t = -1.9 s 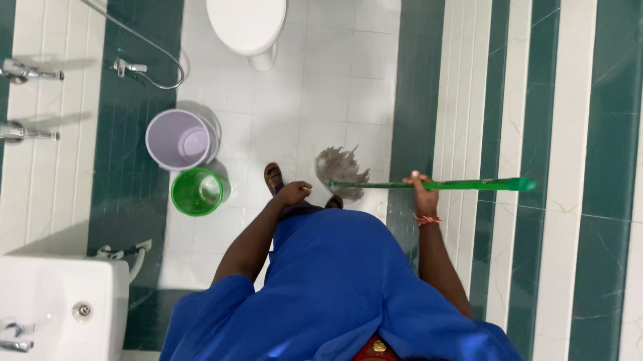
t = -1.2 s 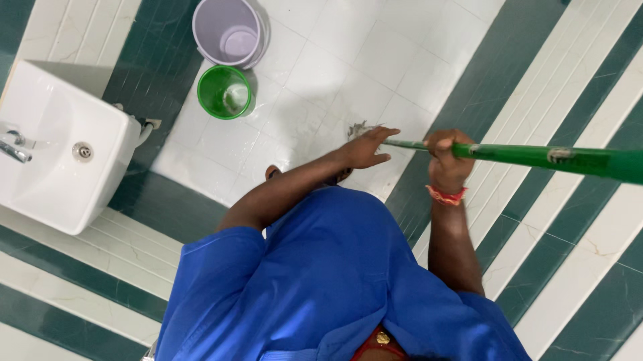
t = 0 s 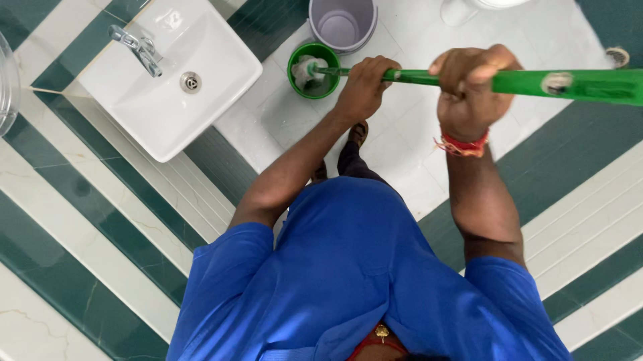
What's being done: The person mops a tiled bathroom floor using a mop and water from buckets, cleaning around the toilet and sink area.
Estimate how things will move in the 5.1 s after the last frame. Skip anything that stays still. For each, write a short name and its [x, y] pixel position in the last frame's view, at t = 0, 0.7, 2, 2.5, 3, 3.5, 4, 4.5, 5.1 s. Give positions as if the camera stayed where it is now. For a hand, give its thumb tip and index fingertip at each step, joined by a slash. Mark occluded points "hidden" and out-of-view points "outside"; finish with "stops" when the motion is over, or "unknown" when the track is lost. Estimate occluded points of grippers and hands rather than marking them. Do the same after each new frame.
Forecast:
green-handled string mop: [402, 76] [352, 16] [340, 30] [364, 45] [409, 75] [505, 146] [491, 194] [535, 148] [595, 86]
left hand: [391, 80]/[398, 72] [357, 39]/[349, 25] [347, 58]/[353, 52] [369, 78]/[388, 71] [447, 171]/[460, 174] [495, 200]/[502, 195] [441, 244]/[452, 240] [467, 205]/[482, 206] [509, 127]/[531, 129]
right hand: [486, 69]/[468, 78] outside/[355, 2] outside/[368, 20] [481, 53]/[465, 93] [564, 240]/[525, 236] [511, 221]/[505, 226] [446, 249]/[455, 257] [497, 199]/[491, 208] [550, 110]/[543, 118]

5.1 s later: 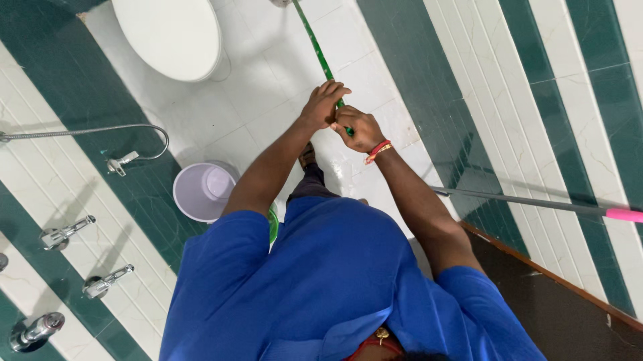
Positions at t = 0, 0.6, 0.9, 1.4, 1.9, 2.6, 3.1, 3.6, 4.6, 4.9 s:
green-handled string mop: [316, 48] [396, 188] [413, 219] [390, 126] [350, 35] [431, 185] [427, 168] [360, 44] [396, 195] [397, 195]
left hand: [340, 111]/[347, 91] [447, 257]/[448, 251] [452, 288]/[456, 287] [420, 203]/[429, 197] [359, 110]/[369, 86] [476, 248]/[482, 242] [470, 225]/[478, 217] [395, 108]/[399, 100] [432, 268]/[437, 261] [432, 262]/[434, 255]
right hand: [331, 124]/[339, 127] [456, 270]/[454, 277] [476, 314]/[472, 317] [428, 204]/[427, 212] [354, 112]/[361, 114] [502, 281]/[510, 283] [491, 234]/[498, 249] [379, 104]/[392, 116] [440, 298]/[442, 291] [442, 270]/[439, 265]

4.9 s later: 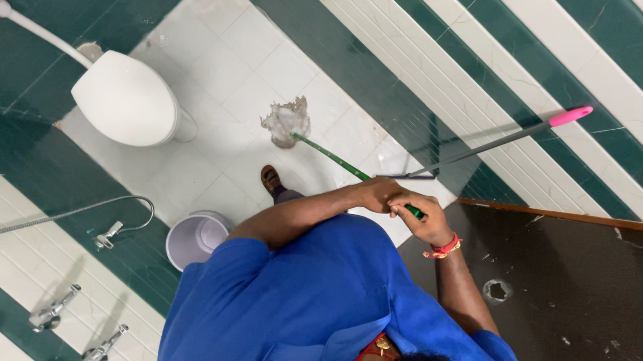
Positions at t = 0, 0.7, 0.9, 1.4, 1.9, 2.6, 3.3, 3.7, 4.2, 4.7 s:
green-handled string mop: [337, 158] [217, 55] [209, 54] [268, 126] [293, 156] [181, 63] [225, 118] [243, 143] [161, 77] [152, 60]
left hand: [398, 215]/[399, 208] [265, 119]/[269, 105] [254, 117]/[257, 105] [340, 185]/[346, 171] [380, 205]/[388, 194] [238, 117]/[236, 102] [310, 167]/[313, 158] [332, 185]/[335, 178] [237, 122]/[236, 109] [201, 110]/[195, 84]
right hand: [394, 208]/[390, 204] [241, 115]/[238, 113] [232, 116]/[229, 114] [328, 187]/[323, 184] [366, 201]/[355, 204] [217, 125]/[210, 128] [301, 174]/[290, 176] [317, 187]/[306, 193] [213, 133]/[205, 138] [195, 109]/[181, 114]

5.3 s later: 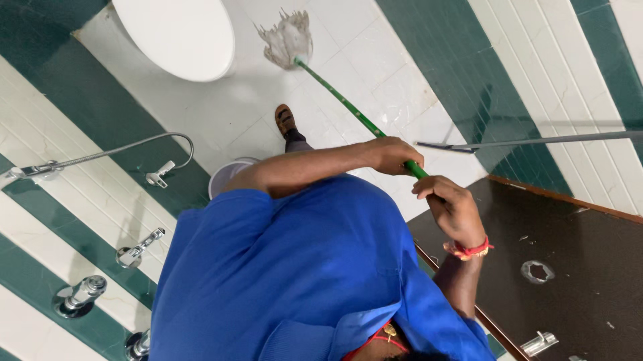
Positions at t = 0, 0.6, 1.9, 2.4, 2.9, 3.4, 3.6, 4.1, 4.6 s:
green-handled string mop: [346, 102] [348, 72] [406, 106] [419, 97] outside outside [441, 43] [464, 116] [413, 23]
left hand: [409, 172]/[415, 170] [385, 140]/[395, 143] [457, 191]/[465, 188] [448, 176]/[455, 178] [398, 70]/[408, 61] [429, 99]/[447, 86] [486, 133]/[500, 122] [507, 188]/[512, 184] [449, 111]/[458, 103]
right hand: [431, 198]/[421, 195] [402, 163]/[398, 163] [483, 206]/[475, 204] [476, 192]/[462, 186] [416, 75]/[400, 70] [452, 103]/[437, 102] [507, 140]/[491, 136] [538, 201]/[532, 193] [460, 116]/[451, 114]

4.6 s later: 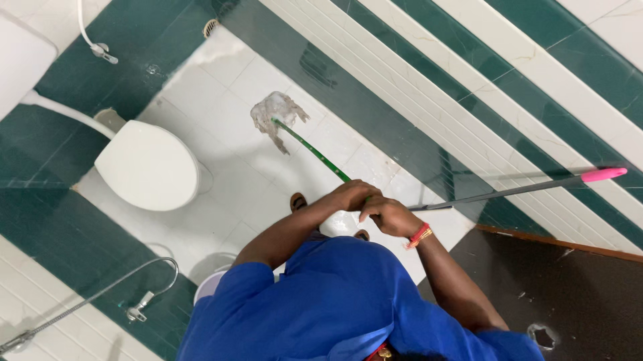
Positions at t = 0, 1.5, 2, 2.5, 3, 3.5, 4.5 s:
green-handled string mop: [313, 150] [387, 203] [311, 124] [270, 101] [352, 177] [355, 195] [269, 157]
left hand: [373, 207]/[380, 198] [459, 251]/[463, 246] [369, 166]/[376, 156] [324, 152]/[325, 143] [434, 220]/[442, 206] [424, 228]/[428, 216] [341, 198]/[337, 188]
right hand: [372, 219]/[361, 220] [489, 267]/[466, 263] [376, 174]/[358, 177] [333, 165]/[320, 173] [448, 228]/[436, 230] [440, 240]/[432, 247] [339, 225]/[335, 230]

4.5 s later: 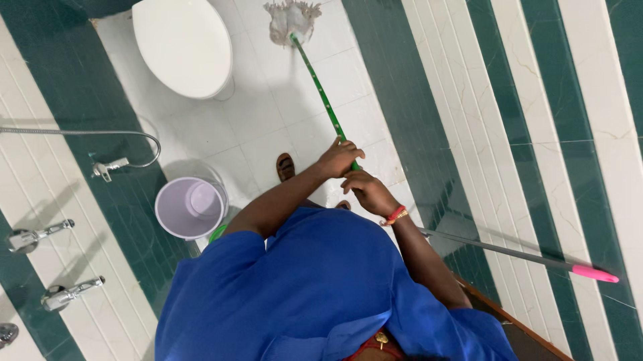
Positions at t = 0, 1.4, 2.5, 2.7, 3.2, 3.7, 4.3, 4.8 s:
green-handled string mop: [320, 90] [275, 33] [366, 159] [355, 150] [276, 82] [271, 100] [344, 214] [271, 201]
left hand: [360, 169]/[361, 158] [314, 97]/[318, 86] [444, 199]/[453, 184] [431, 191]/[435, 174] [327, 120]/[323, 115] [319, 152]/[318, 147] [432, 240]/[424, 228] [355, 218]/[346, 210]
right hand: [352, 189]/[347, 192] [307, 108]/[299, 108] [466, 207]/[454, 211] [445, 194]/[438, 202] [321, 135]/[318, 138] [315, 173]/[315, 178] [449, 262]/[438, 268] [359, 238]/[350, 246]

